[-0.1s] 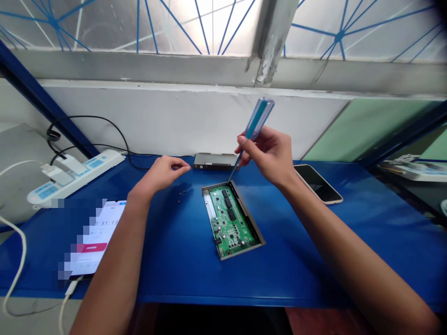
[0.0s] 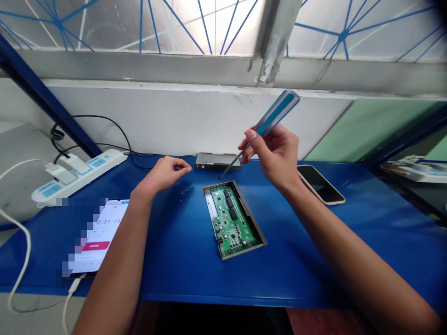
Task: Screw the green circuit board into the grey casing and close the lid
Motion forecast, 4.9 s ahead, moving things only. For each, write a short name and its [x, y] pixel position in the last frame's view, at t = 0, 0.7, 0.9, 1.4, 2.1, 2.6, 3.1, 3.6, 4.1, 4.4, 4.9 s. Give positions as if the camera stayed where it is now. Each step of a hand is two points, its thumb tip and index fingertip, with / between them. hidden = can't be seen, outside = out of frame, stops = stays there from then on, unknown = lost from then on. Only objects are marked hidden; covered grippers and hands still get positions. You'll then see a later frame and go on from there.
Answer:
blue-handled screwdriver: [257, 135] [220, 162] [216, 164] [234, 151] [244, 144] [236, 132] [219, 142] [216, 146] [214, 147] stops
small black screw: [186, 191] [186, 191] [185, 190] [195, 181] [202, 178] [211, 182] hidden hidden hidden hidden hidden
left hand: [192, 169]/[191, 172] [194, 169]/[194, 171] [194, 169]/[194, 171] [189, 183]/[197, 180] [202, 183]/[202, 183] [212, 186]/[211, 188] [215, 184]/[215, 184] [217, 184]/[215, 184] [219, 178]/[215, 176] [215, 178]/[217, 178] [220, 178]/[220, 175]
right hand: [244, 133]/[245, 137] [214, 159]/[216, 157] [212, 161]/[213, 160] [228, 146]/[229, 148] [242, 134]/[241, 140] [225, 125]/[229, 135] [205, 144]/[215, 149] [205, 148]/[214, 153] [203, 155]/[209, 155] [209, 163]/[208, 164] [205, 163]/[214, 167]

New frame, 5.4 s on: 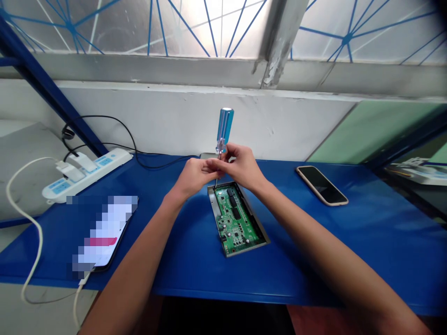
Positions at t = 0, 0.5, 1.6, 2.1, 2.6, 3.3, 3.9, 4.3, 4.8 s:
right hand: [209, 162]/[223, 164] [214, 163]/[217, 167] [211, 163]/[222, 165] [211, 164]/[221, 165] [211, 161]/[223, 166] [210, 161]/[222, 167] [210, 161]/[215, 165] [212, 156]/[217, 157] [208, 155]/[223, 154]

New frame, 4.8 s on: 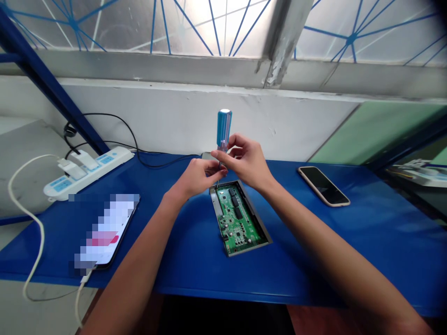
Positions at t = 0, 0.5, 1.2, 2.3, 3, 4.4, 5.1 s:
blue-handled screwdriver: [222, 147] [244, 129] [285, 111] [219, 159] [244, 141] [252, 136] [250, 142]
grey casing with green circuit board: [239, 219] [238, 221] [239, 224] [221, 210] stops
small black screw: hidden hidden [189, 192] [189, 191] [200, 174] [211, 177] [235, 183]
left hand: [227, 173]/[226, 176] [222, 187]/[222, 185] [244, 206]/[233, 202] [192, 165]/[187, 175] [204, 185]/[202, 180] [209, 179]/[209, 181] [221, 180]/[220, 180]
right hand: [212, 154]/[226, 154] [238, 128]/[244, 133] [283, 99]/[280, 114] [213, 156]/[219, 156] [241, 132]/[248, 136] [245, 126]/[243, 118] [240, 141]/[240, 131]

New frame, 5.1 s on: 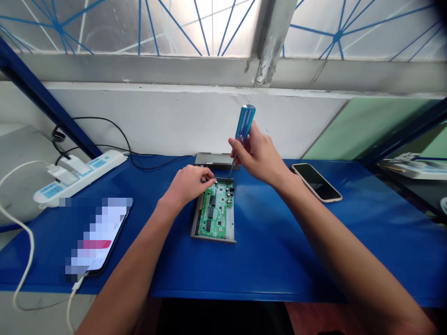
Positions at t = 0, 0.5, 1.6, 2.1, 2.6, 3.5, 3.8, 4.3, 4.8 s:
blue-handled screwdriver: [239, 142] [237, 141] [237, 141] [237, 141] [231, 142] [227, 144] stops
left hand: [213, 180]/[213, 181] [215, 180]/[214, 182] [215, 179]/[212, 181] [215, 179]/[213, 178] [213, 180]/[207, 185] [230, 175]/[235, 176] [234, 175]/[232, 172] [232, 170]/[232, 176] [235, 173]/[230, 175]
right hand: [228, 141]/[230, 132] [225, 151]/[227, 149] [223, 156]/[226, 155] [224, 158]/[226, 158] [221, 160]/[230, 164] [224, 164]/[221, 162] [227, 164]/[233, 166] [224, 162]/[223, 165] [222, 161]/[234, 164]

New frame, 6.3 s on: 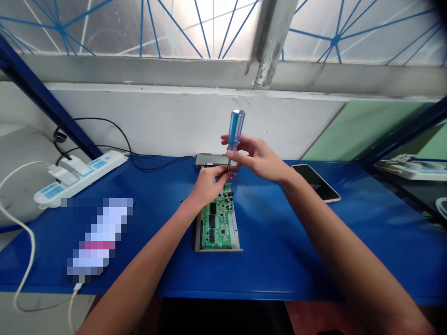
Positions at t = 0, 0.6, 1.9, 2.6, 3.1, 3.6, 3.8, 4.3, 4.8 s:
blue-handled screwdriver: [233, 147] [233, 146] [237, 143] [204, 167] [208, 166] [226, 150] [238, 142] [243, 140] [244, 139]
small black screw: [182, 201] [182, 201] [182, 201] [182, 201] [180, 201] [190, 185] [199, 179] [201, 178] [201, 176]
left hand: [233, 172]/[239, 171] [233, 172]/[239, 169] [207, 184]/[207, 184] [185, 164]/[186, 167] [189, 166]/[188, 170] [188, 175]/[195, 172] [193, 182]/[199, 176] [200, 182]/[200, 180] [203, 181]/[201, 178]
right hand: [225, 154]/[224, 151] [226, 149]/[227, 151] [229, 140]/[233, 148] [196, 166]/[196, 168] [202, 163]/[203, 166] [221, 144]/[222, 148] [234, 134]/[232, 140] [239, 129]/[238, 138] [241, 128]/[239, 138]

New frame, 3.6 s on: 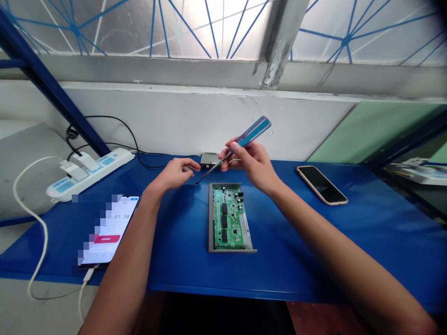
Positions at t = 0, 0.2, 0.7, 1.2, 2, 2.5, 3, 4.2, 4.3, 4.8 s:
blue-handled screwdriver: [234, 149] [246, 141] [251, 139] [252, 138] [255, 134] [236, 143] [229, 145] [220, 145] stops
small black screw: [196, 183] [205, 177] [207, 177] [207, 175] [216, 178] [218, 185] [217, 185] hidden hidden hidden
left hand: [193, 173]/[200, 170] [199, 181]/[204, 174] [206, 181]/[205, 179] [208, 179]/[206, 176] [217, 182]/[217, 180] [219, 177]/[221, 178] [217, 178]/[219, 179] [225, 173]/[226, 174] [226, 173]/[226, 171] [225, 171]/[221, 171]
right hand: [230, 143]/[229, 146] [242, 133]/[240, 139] [248, 128]/[245, 137] [250, 127]/[246, 137] [249, 126]/[247, 134] [226, 140]/[229, 148] [218, 143]/[223, 150] [215, 161]/[215, 163] [214, 161]/[218, 164] [209, 161]/[222, 162]

